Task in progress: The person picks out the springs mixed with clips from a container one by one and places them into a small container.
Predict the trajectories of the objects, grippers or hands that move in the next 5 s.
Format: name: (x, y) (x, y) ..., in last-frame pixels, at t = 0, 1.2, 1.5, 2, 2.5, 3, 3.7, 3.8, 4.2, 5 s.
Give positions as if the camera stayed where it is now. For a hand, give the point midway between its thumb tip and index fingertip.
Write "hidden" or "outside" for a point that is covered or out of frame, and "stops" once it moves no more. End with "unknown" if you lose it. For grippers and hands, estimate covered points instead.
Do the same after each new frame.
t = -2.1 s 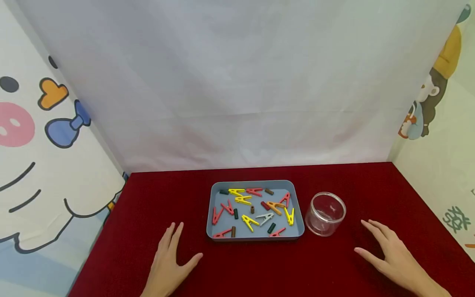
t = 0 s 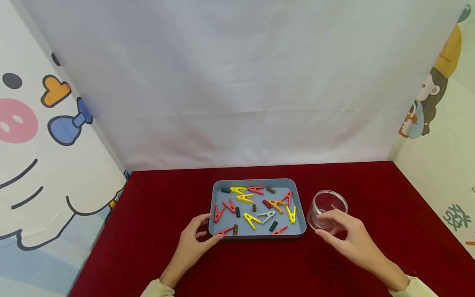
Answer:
right hand: (309, 222) (284, 219) (279, 217) (273, 219) (269, 220) (267, 221) (266, 222) (266, 222) (267, 220) (269, 216)

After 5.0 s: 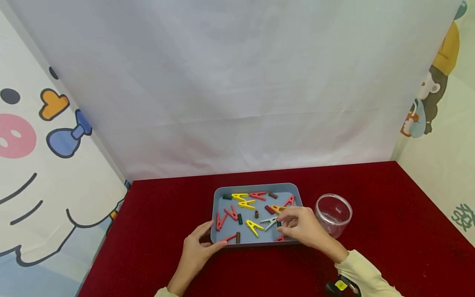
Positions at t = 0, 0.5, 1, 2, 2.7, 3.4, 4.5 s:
dark green spring: (279, 224) (281, 224) (283, 222) (293, 218) (305, 214) (315, 210) (329, 208)
right hand: (272, 222) (274, 221) (276, 219) (286, 217) (298, 213) (307, 210) (321, 206)

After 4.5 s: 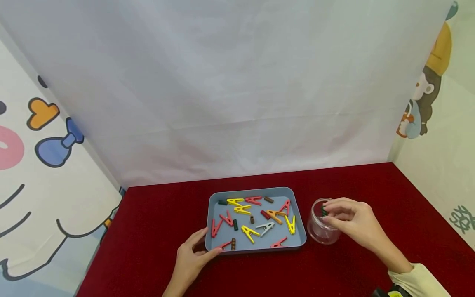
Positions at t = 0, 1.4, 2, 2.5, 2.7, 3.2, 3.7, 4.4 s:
dark green spring: (324, 213) (315, 238) stops
right hand: (316, 210) (321, 209) (315, 206) (307, 206) (305, 206) (295, 206) (286, 207) (274, 207)

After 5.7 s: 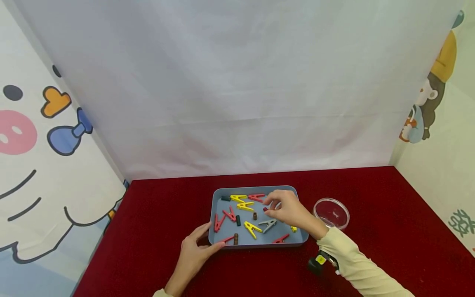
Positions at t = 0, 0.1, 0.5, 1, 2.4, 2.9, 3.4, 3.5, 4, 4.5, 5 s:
brown spring: (255, 216) (255, 216) (255, 216) (255, 216) (254, 217) (257, 218) (257, 218) (258, 218) (260, 218) (261, 217) (265, 215)

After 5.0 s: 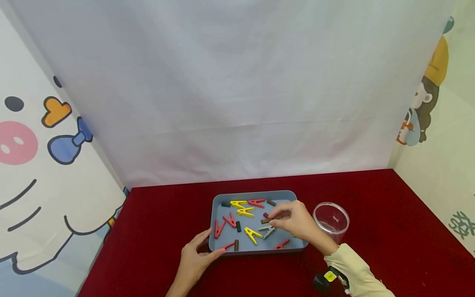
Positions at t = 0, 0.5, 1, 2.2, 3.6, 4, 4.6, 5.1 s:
brown spring: (265, 220) (269, 219) (275, 219) (290, 215) (306, 214) (310, 214) (319, 213) (322, 215)
right hand: (264, 217) (268, 215) (274, 215) (289, 211) (304, 210) (308, 209) (316, 208) (318, 207)

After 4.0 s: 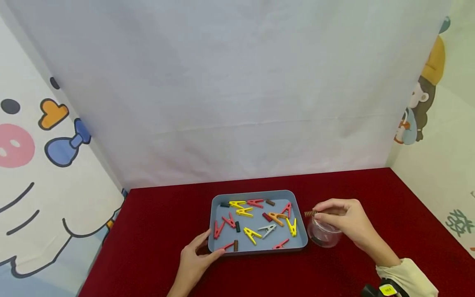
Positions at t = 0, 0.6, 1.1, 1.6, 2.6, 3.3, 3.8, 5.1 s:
brown spring: (309, 214) (318, 213) (320, 215) (320, 235) (320, 235) hidden hidden hidden
right hand: (307, 209) (315, 207) (317, 207) (316, 210) (312, 211) (299, 207) (291, 208) (271, 210)

